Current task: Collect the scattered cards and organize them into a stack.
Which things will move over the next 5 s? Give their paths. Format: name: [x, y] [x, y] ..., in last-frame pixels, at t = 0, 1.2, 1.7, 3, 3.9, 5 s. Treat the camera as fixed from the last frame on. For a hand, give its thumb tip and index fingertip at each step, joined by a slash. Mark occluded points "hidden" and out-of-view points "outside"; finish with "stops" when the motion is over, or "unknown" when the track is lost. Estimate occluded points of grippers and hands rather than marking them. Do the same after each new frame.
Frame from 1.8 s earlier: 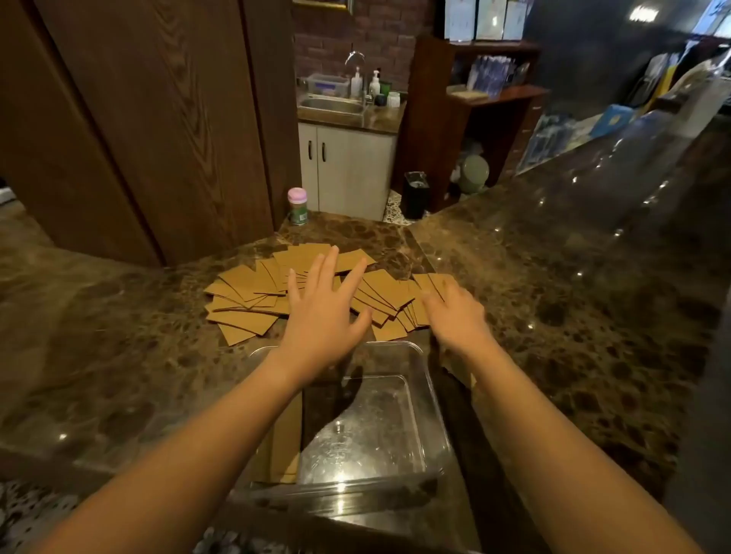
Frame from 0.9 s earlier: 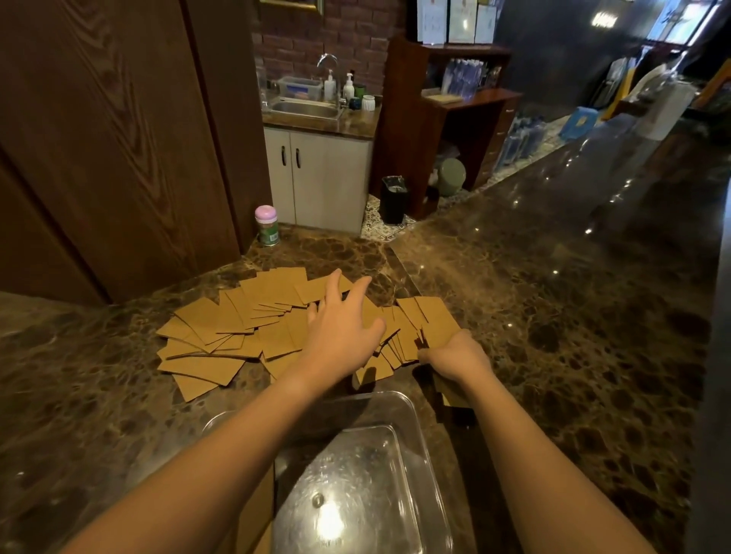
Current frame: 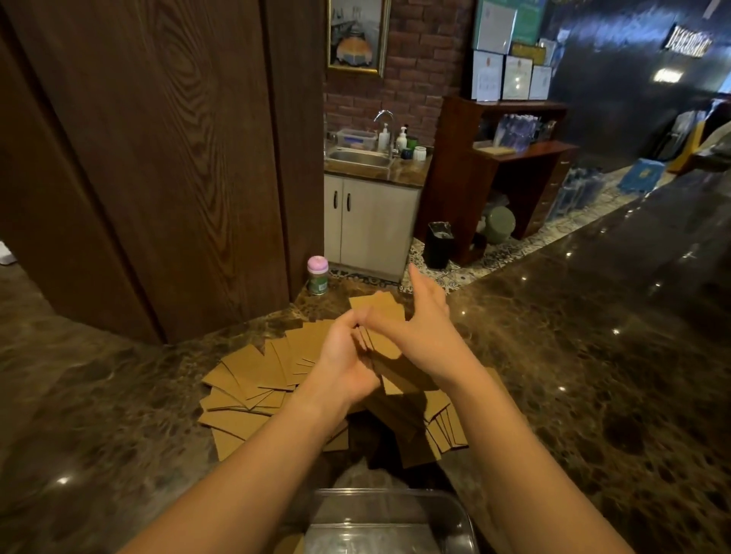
stack of brown cards: [382, 337] [383, 320] [390, 313] [372, 308] [366, 349] [358, 342]
left hand: [378, 308]/[391, 307] [376, 307]/[379, 295] [353, 289]/[378, 288] [335, 279]/[379, 279] [389, 319]/[390, 298] [339, 300]/[364, 304]
right hand: [354, 312]/[406, 259] [389, 315]/[397, 297] [413, 301]/[410, 291] [385, 300]/[390, 303] [358, 392]/[379, 261] [401, 329]/[419, 303]

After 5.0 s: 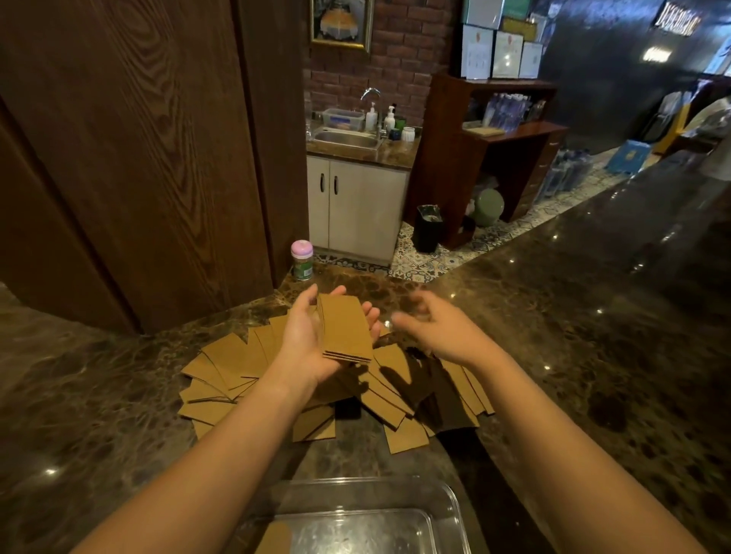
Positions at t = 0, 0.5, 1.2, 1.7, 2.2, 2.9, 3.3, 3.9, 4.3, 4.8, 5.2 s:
stack of brown cards: [344, 328] [338, 331] [342, 325] [347, 319] [355, 315] [366, 371] [352, 363] [318, 348] [330, 351] [328, 335] [332, 346]
brown card: [392, 363] [387, 362] [389, 299] [353, 306] hidden hidden hidden hidden hidden hidden hidden
brown card: hidden hidden hidden hidden hidden hidden hidden [389, 392] [376, 350] [356, 327] hidden
left hand: [324, 284]/[350, 288] [331, 301]/[336, 292] [320, 286]/[335, 280] [321, 283]/[346, 276] [352, 286]/[359, 288] [384, 348]/[398, 346] [371, 340]/[382, 328] [321, 340]/[326, 323] [337, 314]/[337, 305] [340, 304]/[335, 291] [335, 304]/[335, 304]
right hand: [388, 313]/[407, 286] [376, 388]/[401, 345] [370, 317]/[397, 290] [333, 322]/[361, 296] [378, 293]/[367, 323] [358, 402]/[352, 295] [333, 401]/[339, 286] [386, 377]/[394, 368] [382, 325]/[386, 338] [371, 302]/[371, 317] [356, 307]/[342, 320]

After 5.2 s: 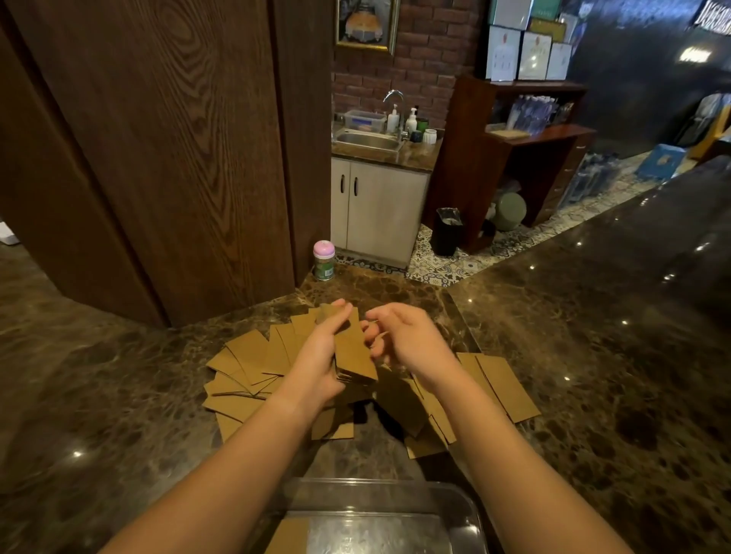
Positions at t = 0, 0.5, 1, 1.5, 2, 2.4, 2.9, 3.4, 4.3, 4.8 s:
stack of brown cards: [353, 347] [337, 347] [349, 351] [347, 357] [427, 372] [414, 379] [248, 363] [260, 348] [278, 341] [256, 354]
brown card: [399, 400] [394, 391] [368, 360] hidden hidden hidden hidden hidden hidden hidden
brown card: [509, 387] [509, 387] [509, 387] [482, 370] [516, 383] [442, 391] hidden hidden hidden hidden
brown card: hidden hidden hidden hidden hidden hidden hidden [339, 339] [285, 336] hidden
left hand: [358, 305]/[357, 306] [336, 303]/[349, 315] [343, 305]/[356, 310] [359, 320]/[363, 311] [441, 326]/[435, 333] [443, 340]/[435, 338] [238, 307]/[271, 329] [263, 310]/[283, 324] [270, 295]/[312, 316] [261, 316]/[272, 319]
right hand: [379, 309]/[364, 322] [383, 381]/[388, 379] [357, 317]/[344, 342] [475, 333]/[478, 336] [512, 373]/[518, 377] [425, 358]/[408, 349] [357, 321]/[355, 330] [321, 331]/[359, 315] [303, 306]/[301, 319] [313, 350]/[348, 316]

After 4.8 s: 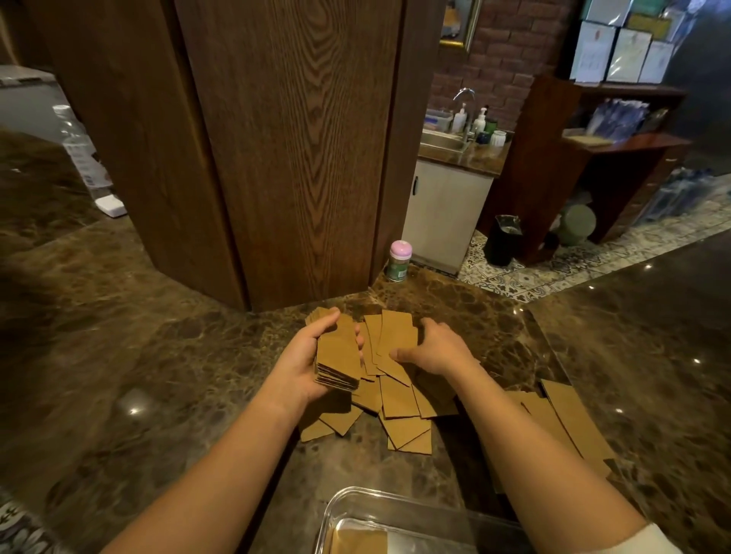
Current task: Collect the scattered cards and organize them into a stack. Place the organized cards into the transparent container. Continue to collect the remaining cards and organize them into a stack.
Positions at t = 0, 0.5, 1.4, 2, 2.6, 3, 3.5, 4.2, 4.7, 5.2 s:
stack of brown cards: [337, 352] [350, 339] [373, 418] [363, 417] [391, 489] [353, 514] [346, 533] [362, 537] stops
stack of brown cards: hidden hidden hidden hidden hidden hidden hidden [396, 360] [387, 333] [389, 323]
left hand: [348, 314]/[352, 317] [349, 299]/[370, 300] [431, 436]/[437, 422] [384, 491]/[408, 453] [308, 494]/[278, 421] [336, 536]/[343, 488] [333, 531]/[347, 491] [298, 452]/[311, 432] [329, 333]/[342, 333] [339, 327]/[345, 325]
right hand: [388, 354]/[423, 323] [413, 307]/[401, 299] outside/[356, 378] [407, 496]/[408, 457] outside outside outside [371, 544]/[368, 518] [385, 318]/[404, 325] [382, 341]/[395, 333]

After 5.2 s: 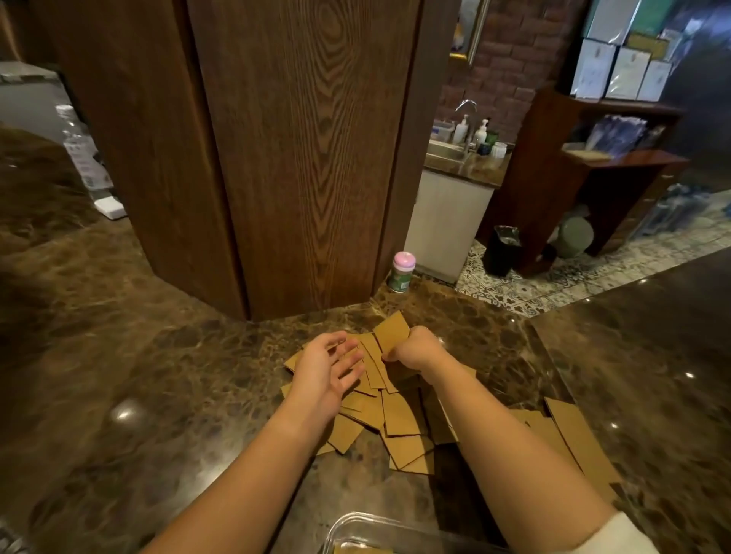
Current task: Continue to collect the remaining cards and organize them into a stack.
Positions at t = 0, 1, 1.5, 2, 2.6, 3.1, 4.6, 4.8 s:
stack of brown cards: [392, 336] [330, 374] [331, 369] [319, 375] [327, 369] [333, 382] [373, 380] [376, 381]
brown card: hidden [389, 340] [333, 366] hidden hidden hidden hidden hidden
brown card: hidden hidden hidden [372, 353] [350, 357] hidden hidden hidden
brown card: [455, 395] [455, 395] [455, 395] [455, 395] [455, 395] [455, 395] [449, 412] [450, 412]
left hand: [341, 339]/[347, 337] [325, 337]/[327, 324] [330, 345]/[324, 320] [309, 349]/[310, 330] [295, 319]/[334, 325] [322, 348]/[327, 335] [372, 354]/[382, 358] [373, 354]/[374, 342]
right hand: [383, 354]/[397, 346] [394, 331]/[390, 339] [332, 366]/[352, 365] [360, 335]/[381, 347] [357, 345]/[352, 348] [402, 351]/[415, 354] [426, 406]/[459, 394] [440, 393]/[456, 388]

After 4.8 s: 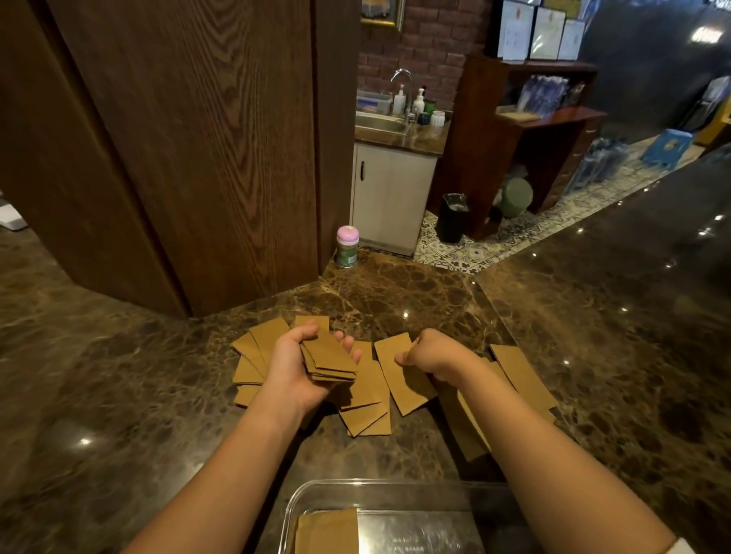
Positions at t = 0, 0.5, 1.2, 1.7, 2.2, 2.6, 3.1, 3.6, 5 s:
stack of brown cards: [328, 355] [356, 368] [302, 356] [331, 364] [363, 376] [402, 356] [424, 353] [426, 345] [413, 334]
brown card: [403, 372] [362, 364] hidden hidden hidden hidden hidden hidden hidden
brown card: [361, 379] [361, 376] [361, 370] [335, 357] hidden hidden hidden hidden hidden
brown card: [524, 377] [524, 377] [524, 377] [524, 377] [524, 377] [529, 390] [511, 339] [429, 346] hidden
left hand: [321, 330]/[322, 318] [342, 306]/[368, 313] [291, 323]/[285, 311] [315, 308]/[323, 321] [383, 337]/[396, 338] [417, 324]/[420, 317] [439, 313]/[439, 319] [438, 306]/[450, 317] [426, 298]/[442, 306]
right hand: [394, 357]/[409, 350] [341, 315]/[349, 316] [347, 380]/[367, 373] [340, 340]/[327, 331] [348, 417]/[355, 314] [489, 339]/[517, 327] [538, 339]/[521, 349] [438, 338]/[450, 358] [418, 328]/[428, 332]

